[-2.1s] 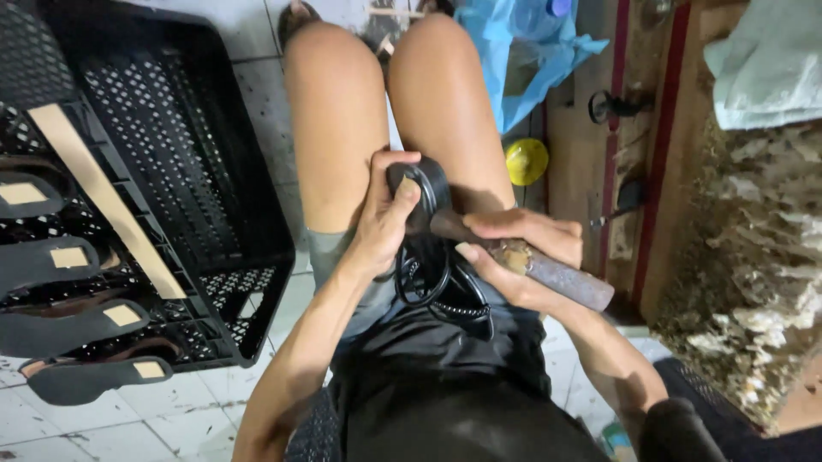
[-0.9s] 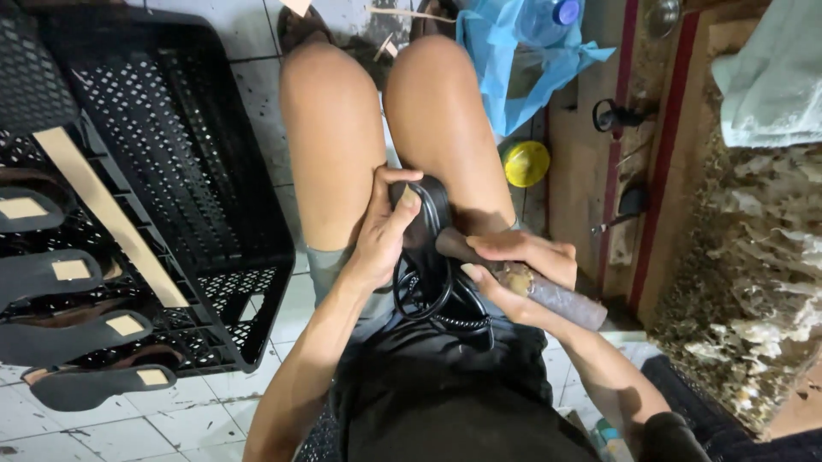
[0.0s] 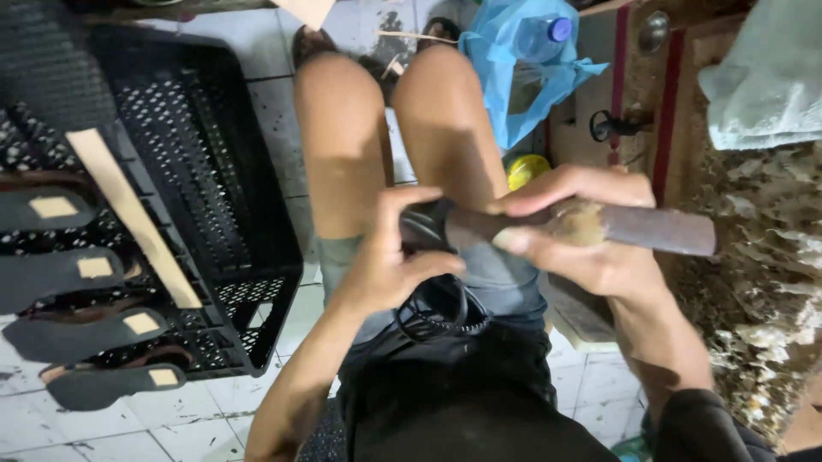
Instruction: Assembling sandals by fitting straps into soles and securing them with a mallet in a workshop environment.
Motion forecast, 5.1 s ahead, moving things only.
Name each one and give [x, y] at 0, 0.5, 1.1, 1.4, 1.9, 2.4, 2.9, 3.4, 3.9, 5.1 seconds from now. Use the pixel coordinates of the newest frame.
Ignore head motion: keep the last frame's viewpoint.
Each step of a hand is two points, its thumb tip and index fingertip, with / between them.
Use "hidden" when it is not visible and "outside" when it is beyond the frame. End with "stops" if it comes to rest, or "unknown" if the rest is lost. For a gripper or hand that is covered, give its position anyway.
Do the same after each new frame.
rusty cobbler's hammer with dark handle: [578, 225] [672, 234] [613, 233] [688, 242] [599, 285] [514, 205] [513, 235] [511, 269] [543, 280] [538, 285]
left hand: [455, 259]/[427, 190] [490, 286]/[461, 206] [480, 280]/[465, 202] [439, 215]/[478, 219] [439, 171]/[469, 213] [398, 134]/[426, 159] [394, 129]/[430, 163] [397, 138]/[430, 166] [447, 266]/[418, 159] [445, 272]/[430, 158]
right hand: [499, 239]/[504, 209] [535, 287]/[531, 243] [524, 271]/[517, 224] [594, 266]/[584, 221] [516, 295]/[526, 254] [464, 202]/[465, 188] [466, 224]/[467, 212] [472, 255]/[468, 240] [500, 271]/[505, 254] [495, 279]/[499, 265]

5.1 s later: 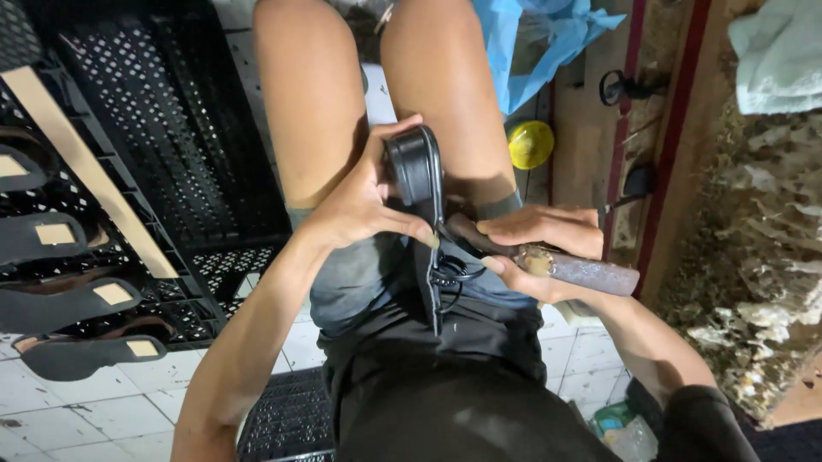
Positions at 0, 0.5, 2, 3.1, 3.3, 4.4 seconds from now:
black strappy heeled sandal: [428, 225] [426, 221] [431, 229] [406, 228] [372, 299] [407, 247]
rusty cobbler's hammer with dark handle: [537, 262] [529, 262] [531, 296] [574, 251] [531, 240] [522, 291]
left hand: [435, 245]/[420, 115] [436, 240]/[419, 119] [437, 283]/[420, 133] [418, 218]/[413, 160] [434, 281]/[427, 212] [375, 259]/[281, 164]
right hand: [490, 254]/[494, 238] [476, 256]/[479, 240] [486, 289]/[487, 276] [507, 256]/[529, 223] [452, 271]/[447, 222] [464, 268]/[476, 255]

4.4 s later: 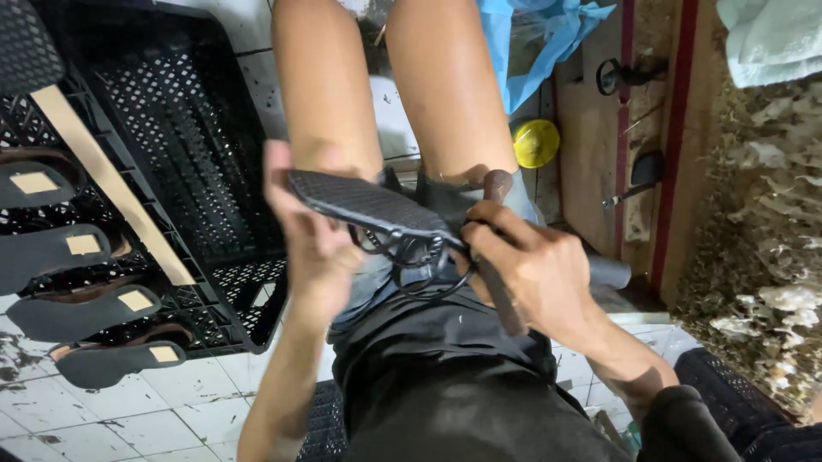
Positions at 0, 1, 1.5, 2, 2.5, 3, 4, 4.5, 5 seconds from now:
black strappy heeled sandal: [398, 228] [433, 225] [432, 226] [433, 222] [429, 218] [431, 224] [428, 220] [384, 209] [391, 194]
rusty cobbler's hammer with dark handle: [514, 267] [545, 244] [533, 247] [549, 223] [516, 202] [523, 214] [526, 228] hidden hidden
left hand: [367, 240]/[276, 153] [441, 244]/[391, 135] [436, 240]/[390, 130] [437, 242]/[386, 129] [438, 242]/[395, 125] [439, 233]/[390, 129] [441, 249]/[384, 123] [375, 243]/[331, 87] [391, 224]/[292, 80]
right hand: [456, 248]/[467, 234] [502, 250]/[498, 231] [480, 255]/[481, 235] [502, 240]/[502, 218] [474, 231]/[471, 211] [470, 213]/[471, 193] [479, 237]/[478, 217] unknown

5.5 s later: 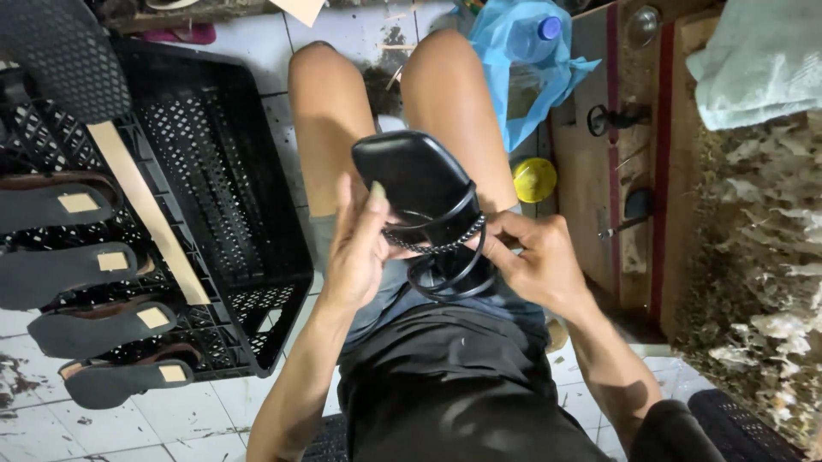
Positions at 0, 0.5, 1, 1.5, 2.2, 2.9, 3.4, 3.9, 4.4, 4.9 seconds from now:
black strappy heeled sandal: [430, 212] [458, 275] [457, 266] [463, 209] [462, 201] [455, 213] [452, 218] [458, 237] stops
left hand: [379, 193]/[355, 166] [441, 268]/[439, 241] [427, 242]/[428, 244] [436, 200]/[419, 183] [393, 204]/[412, 178] [448, 245]/[434, 208] [440, 245]/[425, 213] [449, 262]/[429, 228] [446, 245]/[444, 242] [440, 241]/[439, 255]
right hand: [469, 234]/[479, 243] [475, 245]/[478, 214] [483, 239]/[463, 214] [497, 203]/[505, 209] [487, 208]/[492, 207] [443, 272]/[469, 251] [435, 282]/[464, 265] [461, 250]/[474, 264] [460, 244]/[464, 240] [471, 218]/[472, 244]

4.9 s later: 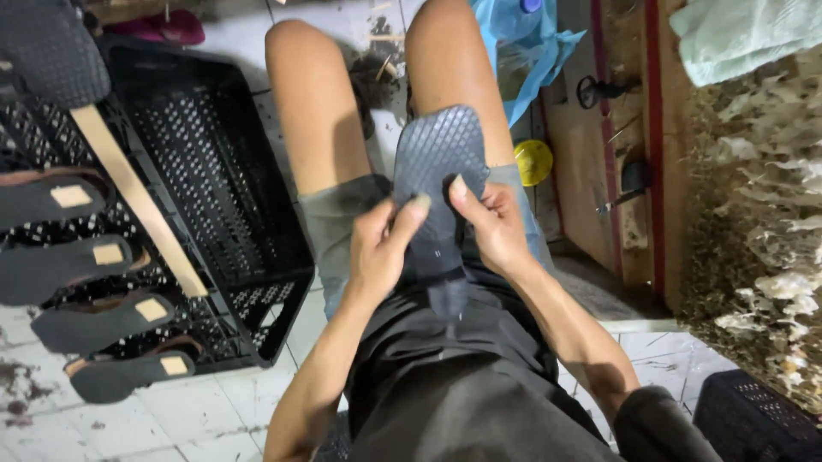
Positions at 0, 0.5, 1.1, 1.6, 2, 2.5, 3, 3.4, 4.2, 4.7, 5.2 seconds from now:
black strappy heeled sandal: [439, 205] [448, 174] [346, 155] [348, 154] [328, 139] [312, 186] [324, 191] [381, 196] [363, 130] [379, 118] [392, 130]
rusty cobbler's hammer with dark handle: hidden hidden hidden hidden hidden hidden hidden hidden hidden outside [470, 271]
left hand: [423, 210]/[424, 226] [457, 253]/[396, 178] [439, 249]/[325, 161] [422, 232]/[346, 151] [393, 223]/[348, 162] [422, 273]/[311, 211] [413, 258]/[313, 211] [399, 264]/[354, 193] [374, 198]/[341, 143] [390, 172]/[368, 137] [405, 170]/[382, 146]
right hand: [456, 188]/[458, 215] [459, 187]/[462, 208] [442, 263]/[434, 206] [447, 289]/[440, 223] [427, 290]/[444, 229] [487, 295]/[478, 250] [478, 299]/[474, 250] [463, 358]/[469, 272] outside [442, 54]/[454, 3] [442, 259]/[447, 244]

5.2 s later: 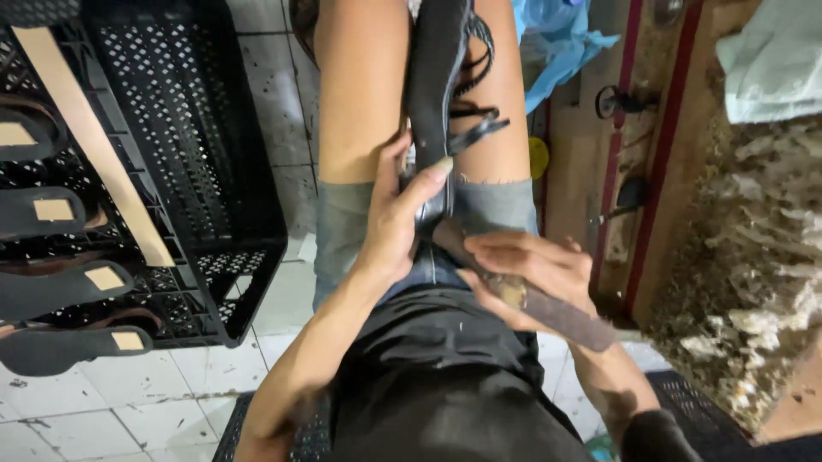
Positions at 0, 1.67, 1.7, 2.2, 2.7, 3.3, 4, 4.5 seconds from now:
black strappy heeled sandal: [434, 115] [437, 107] [439, 106] [403, 102] [408, 108] [380, 121] [390, 161] [395, 116]
rusty cobbler's hammer with dark handle: [511, 290] [517, 268] [516, 271] [508, 36] hidden hidden outside outside
left hand: [447, 166]/[414, 130] [425, 159]/[414, 129] [422, 158]/[413, 129] [404, 176]/[393, 125] [402, 170]/[421, 142] [445, 230]/[439, 187] [270, 116]/[302, 111] outside
right hand: [476, 271]/[486, 257] [465, 262]/[477, 226] [467, 261]/[479, 227] [485, 24]/outside unknown

